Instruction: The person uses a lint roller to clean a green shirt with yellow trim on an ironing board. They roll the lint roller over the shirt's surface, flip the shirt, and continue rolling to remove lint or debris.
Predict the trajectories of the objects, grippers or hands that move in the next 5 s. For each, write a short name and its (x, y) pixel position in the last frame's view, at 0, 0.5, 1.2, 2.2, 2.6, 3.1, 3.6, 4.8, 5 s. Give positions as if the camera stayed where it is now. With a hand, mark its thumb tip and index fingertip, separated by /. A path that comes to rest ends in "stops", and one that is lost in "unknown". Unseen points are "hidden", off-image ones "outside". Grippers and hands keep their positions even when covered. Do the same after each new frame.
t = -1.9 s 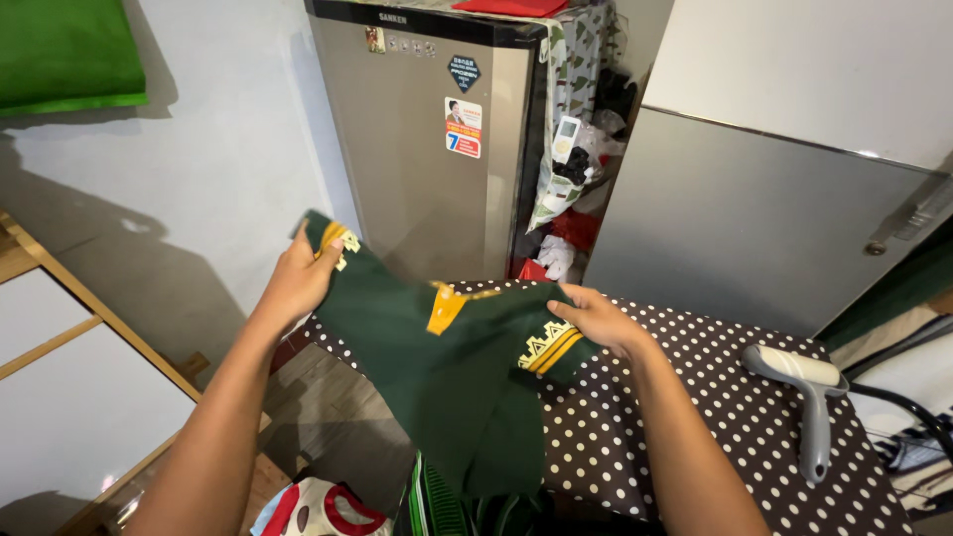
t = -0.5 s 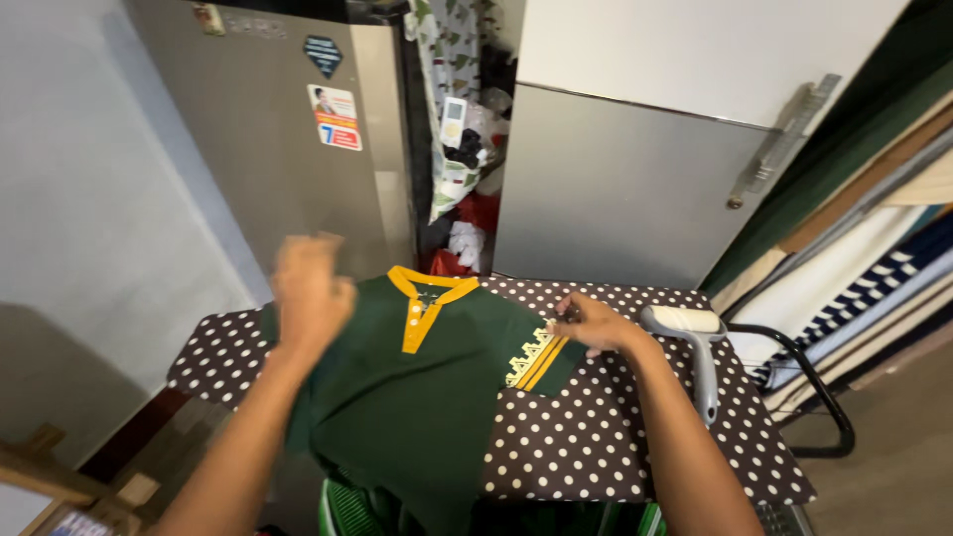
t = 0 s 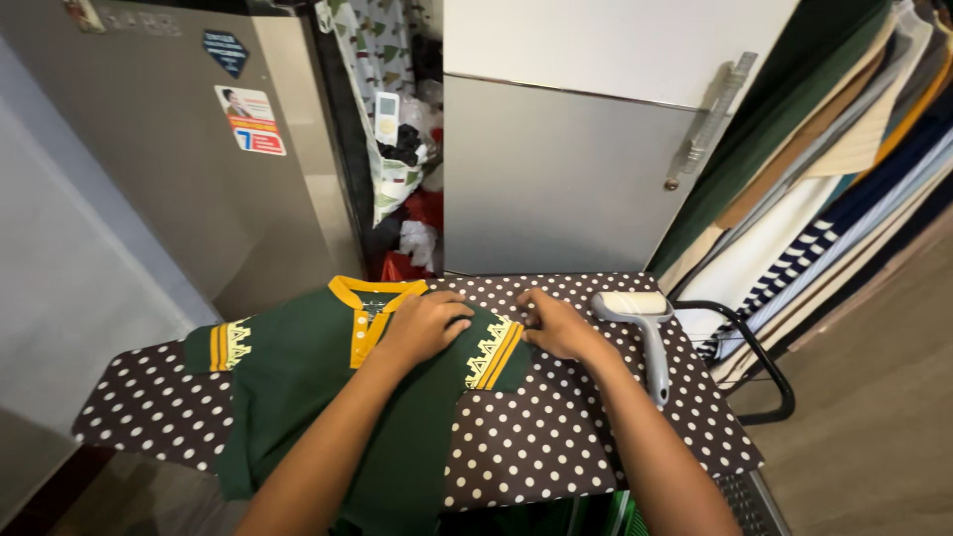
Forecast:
gray lint roller: (642, 323) (642, 323) (642, 323) (642, 323) (636, 301) (472, 296) (465, 293) (470, 290) (492, 292)
left hand: (466, 324)/(467, 314) (461, 309)/(446, 292) (488, 330)/(484, 303) (482, 326)/(466, 277) (438, 297)/(437, 273) (427, 298)/(433, 278) stops
right hand: (527, 335)/(523, 304) (507, 317)/(503, 311) (483, 332)/(503, 297) (615, 319)/(665, 297) (651, 328)/(656, 315) (492, 288)/(492, 282) (486, 286)/(487, 279) (493, 284)/(494, 278) (517, 283)/(516, 279)

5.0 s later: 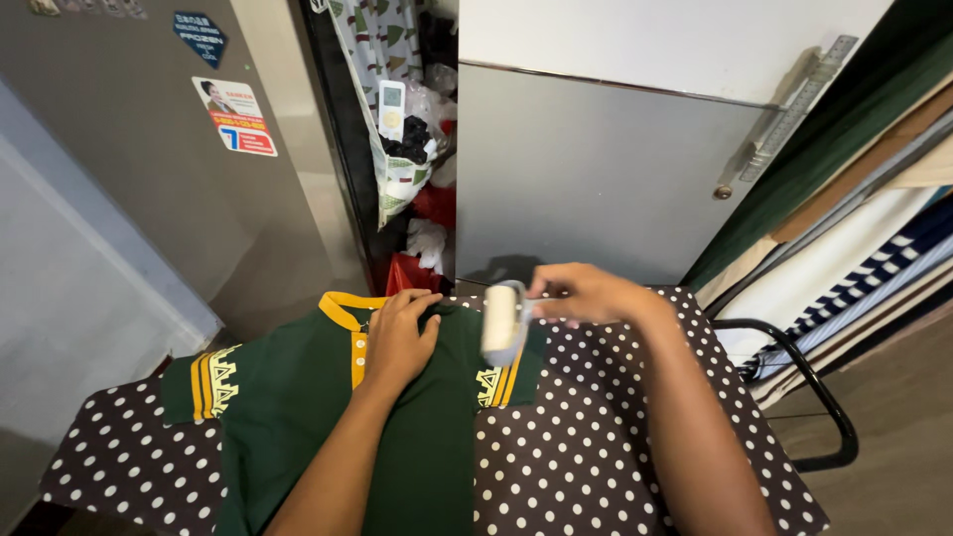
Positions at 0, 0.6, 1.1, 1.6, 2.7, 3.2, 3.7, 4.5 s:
gray lint roller: (509, 320) (517, 319) (505, 317) (486, 314) (524, 320) (560, 330) (501, 363) (490, 362)
right hand: (538, 308)/(536, 302) (540, 309)/(540, 301) (531, 310)/(530, 301) (512, 307)/(514, 296) (543, 312)/(546, 293) (587, 324)/(587, 310) (523, 352)/(523, 340) (516, 357)/(516, 339)

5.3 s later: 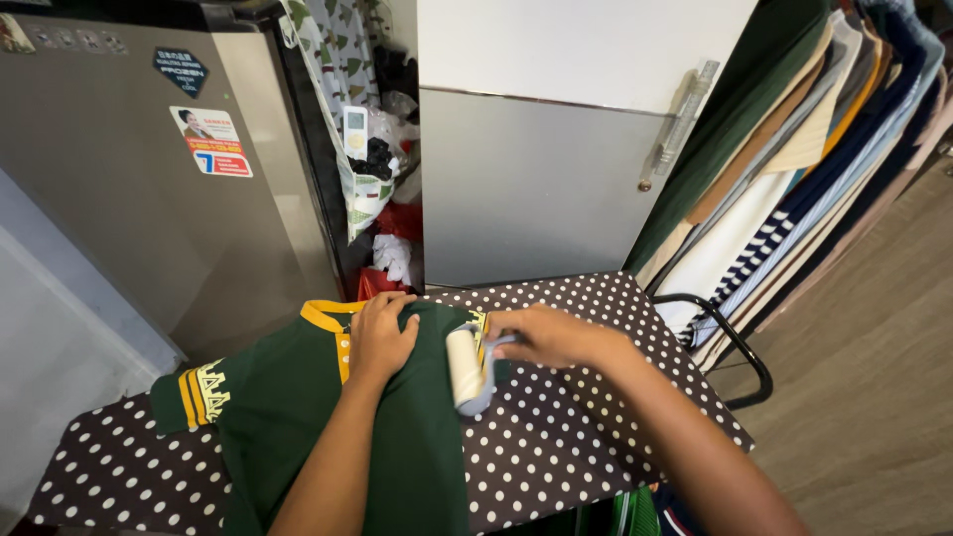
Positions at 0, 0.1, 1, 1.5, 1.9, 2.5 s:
gray lint roller: (475, 365) (502, 361) (493, 362) (507, 356) (491, 361) (458, 348)
right hand: (495, 354)/(489, 341) (514, 351)/(514, 340) (509, 351)/(508, 337) (525, 351)/(521, 337) (511, 353)/(509, 339) (482, 331)/(483, 327)

